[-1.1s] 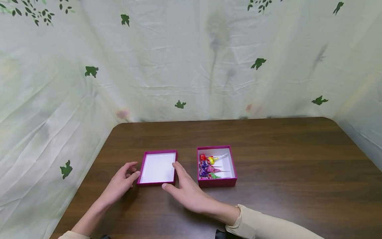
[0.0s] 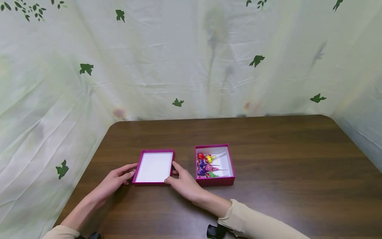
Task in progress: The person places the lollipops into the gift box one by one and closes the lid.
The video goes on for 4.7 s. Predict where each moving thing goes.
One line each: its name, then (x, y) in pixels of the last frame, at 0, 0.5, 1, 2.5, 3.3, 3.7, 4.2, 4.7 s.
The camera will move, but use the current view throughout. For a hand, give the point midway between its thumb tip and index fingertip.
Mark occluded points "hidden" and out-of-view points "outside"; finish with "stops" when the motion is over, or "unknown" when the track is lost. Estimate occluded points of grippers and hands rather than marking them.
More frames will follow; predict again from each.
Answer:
magenta square box lid: (154, 167) (152, 170) (148, 170) (179, 153) (208, 143) (221, 147) (216, 151) (215, 155)
left hand: (132, 167) (131, 170) (125, 168) (151, 153) (180, 146) (188, 150) (190, 150) (191, 154)
right hand: (163, 170) (161, 172) (158, 170) (196, 152) (226, 141) (233, 141) (230, 147) (227, 150)

